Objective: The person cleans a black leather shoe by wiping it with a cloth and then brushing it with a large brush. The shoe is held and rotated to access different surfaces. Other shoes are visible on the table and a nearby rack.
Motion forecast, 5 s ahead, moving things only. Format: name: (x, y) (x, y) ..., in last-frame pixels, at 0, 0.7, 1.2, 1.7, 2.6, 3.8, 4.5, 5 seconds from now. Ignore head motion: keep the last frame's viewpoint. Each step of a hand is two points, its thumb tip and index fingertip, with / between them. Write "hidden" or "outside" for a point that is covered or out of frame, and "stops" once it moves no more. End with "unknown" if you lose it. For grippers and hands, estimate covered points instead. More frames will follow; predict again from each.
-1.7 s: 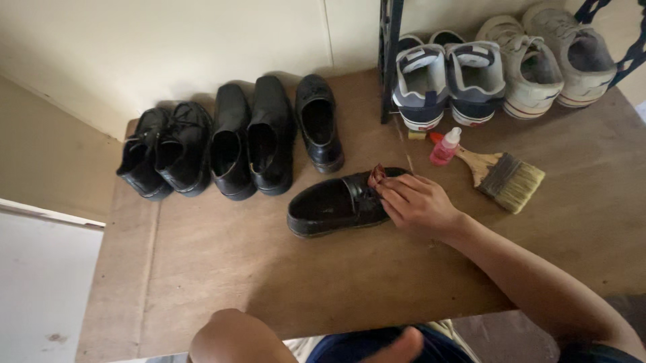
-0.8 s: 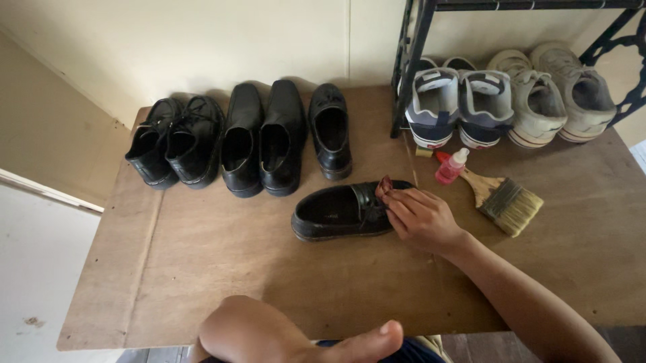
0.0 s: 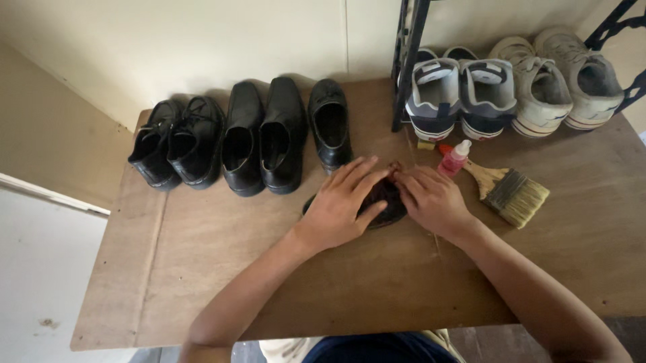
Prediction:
left hand: (388, 209)/(386, 171) (387, 219)/(364, 178) (386, 217)/(359, 176) (386, 217)/(360, 179) (387, 217)/(360, 178) (387, 218)/(362, 167) (386, 218)/(363, 173) (387, 217)/(360, 177)
right hand: (401, 192)/(397, 177) (407, 182)/(394, 163) (406, 181)/(390, 163) (407, 180)/(391, 167) (391, 174)/(380, 165) (381, 181)/(372, 170) (403, 183)/(391, 163) (407, 181)/(397, 160)

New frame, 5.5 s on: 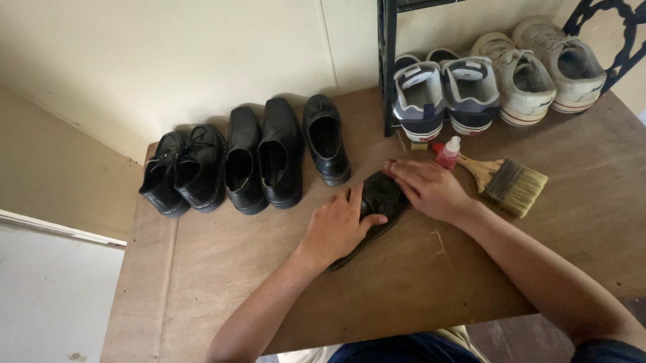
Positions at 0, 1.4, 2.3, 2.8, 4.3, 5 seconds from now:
left hand: (384, 219)/(356, 184) (384, 220)/(356, 186) (383, 220)/(355, 184) (383, 219)/(356, 184) (356, 225)/(366, 185) (361, 206)/(370, 186)
right hand: (396, 184)/(389, 169) (404, 179)/(406, 172) (396, 197)/(396, 187) (395, 203)/(395, 192) (404, 183)/(405, 175) (404, 183)/(404, 174)

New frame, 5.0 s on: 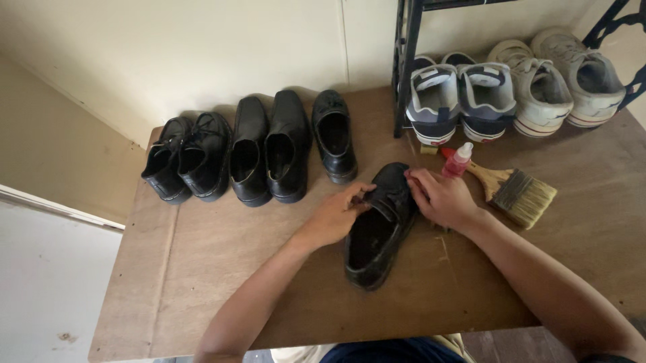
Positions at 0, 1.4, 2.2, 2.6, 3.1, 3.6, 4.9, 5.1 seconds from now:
black leather tassel loafer: (382, 224) (373, 216) (372, 216) (371, 213) (370, 220) (364, 231) stops
small reddish cloth: (408, 173) (390, 201) (392, 195) (394, 186) (383, 213) (398, 203) (390, 211) (407, 184)
left hand: (366, 205)/(376, 185) (358, 199)/(367, 181) (359, 200)/(368, 181) (358, 198)/(366, 178) (355, 204)/(367, 182) (354, 210)/(371, 192) stops
right hand: (411, 185)/(411, 176) (389, 212)/(394, 209) (388, 211)/(392, 209) (393, 195)/(395, 193) (384, 222)/(386, 216) (396, 211)/(400, 210) (392, 221)/(395, 216) (406, 190)/(413, 191)

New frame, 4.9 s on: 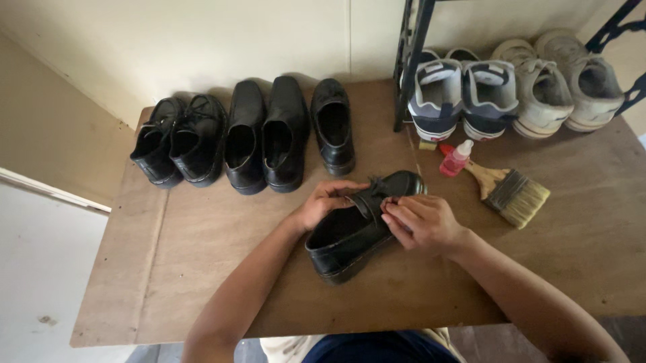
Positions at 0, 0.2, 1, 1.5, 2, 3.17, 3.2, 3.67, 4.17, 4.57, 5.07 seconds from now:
small reddish cloth: (389, 205) (407, 178) (409, 175) (412, 174) (410, 175) (395, 187) (395, 187) (397, 186) (396, 184) hidden hidden
left hand: (349, 205)/(366, 187) (349, 205)/(367, 187) (352, 204)/(368, 185) (352, 205)/(368, 186) (352, 205)/(368, 186) (361, 211)/(375, 187) (362, 210)/(374, 186) outside outside (407, 240)/(402, 172) (407, 240)/(393, 165)
right hand: (391, 215)/(394, 210) (406, 184)/(413, 186) (405, 184)/(410, 185) (414, 174)/(420, 174) (409, 179)/(416, 179) (395, 194)/(397, 190) (395, 194)/(397, 190) (398, 193)/(400, 188) (398, 193)/(398, 187) (398, 201)/(399, 189) (395, 199)/(402, 194)

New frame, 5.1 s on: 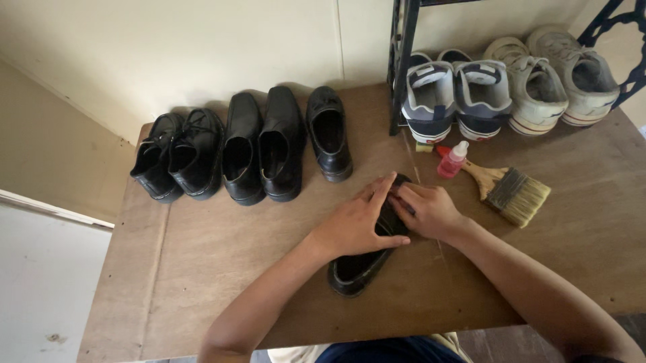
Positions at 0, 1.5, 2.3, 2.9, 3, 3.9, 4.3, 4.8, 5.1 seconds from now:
right hand: (395, 203)/(401, 198) (400, 197)/(404, 190) (399, 201)/(403, 191) (395, 206)/(401, 200) (399, 198)/(407, 191) (397, 203)/(397, 192) (392, 189)/(396, 179) (395, 198)/(395, 188) (397, 181)/(400, 174)

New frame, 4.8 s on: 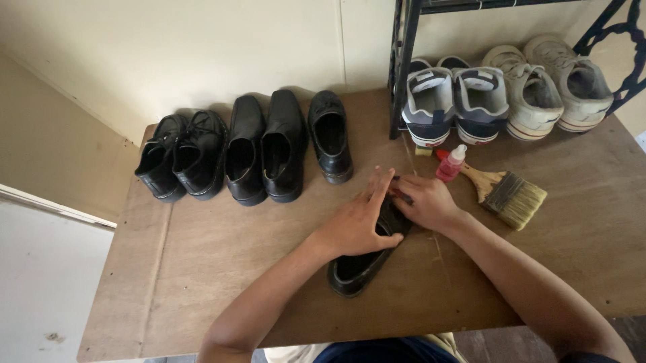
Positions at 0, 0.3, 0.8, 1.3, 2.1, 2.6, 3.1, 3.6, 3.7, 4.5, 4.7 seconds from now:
right hand: (395, 199)/(395, 189) (398, 182)/(401, 176) (403, 178)/(406, 173) (397, 189)/(399, 182) (400, 181)/(402, 173) (400, 180)/(404, 175) (400, 182)/(403, 176) (397, 186)/(400, 178) (399, 179)/(401, 172) (396, 204)/(396, 195) (397, 193)/(397, 186)

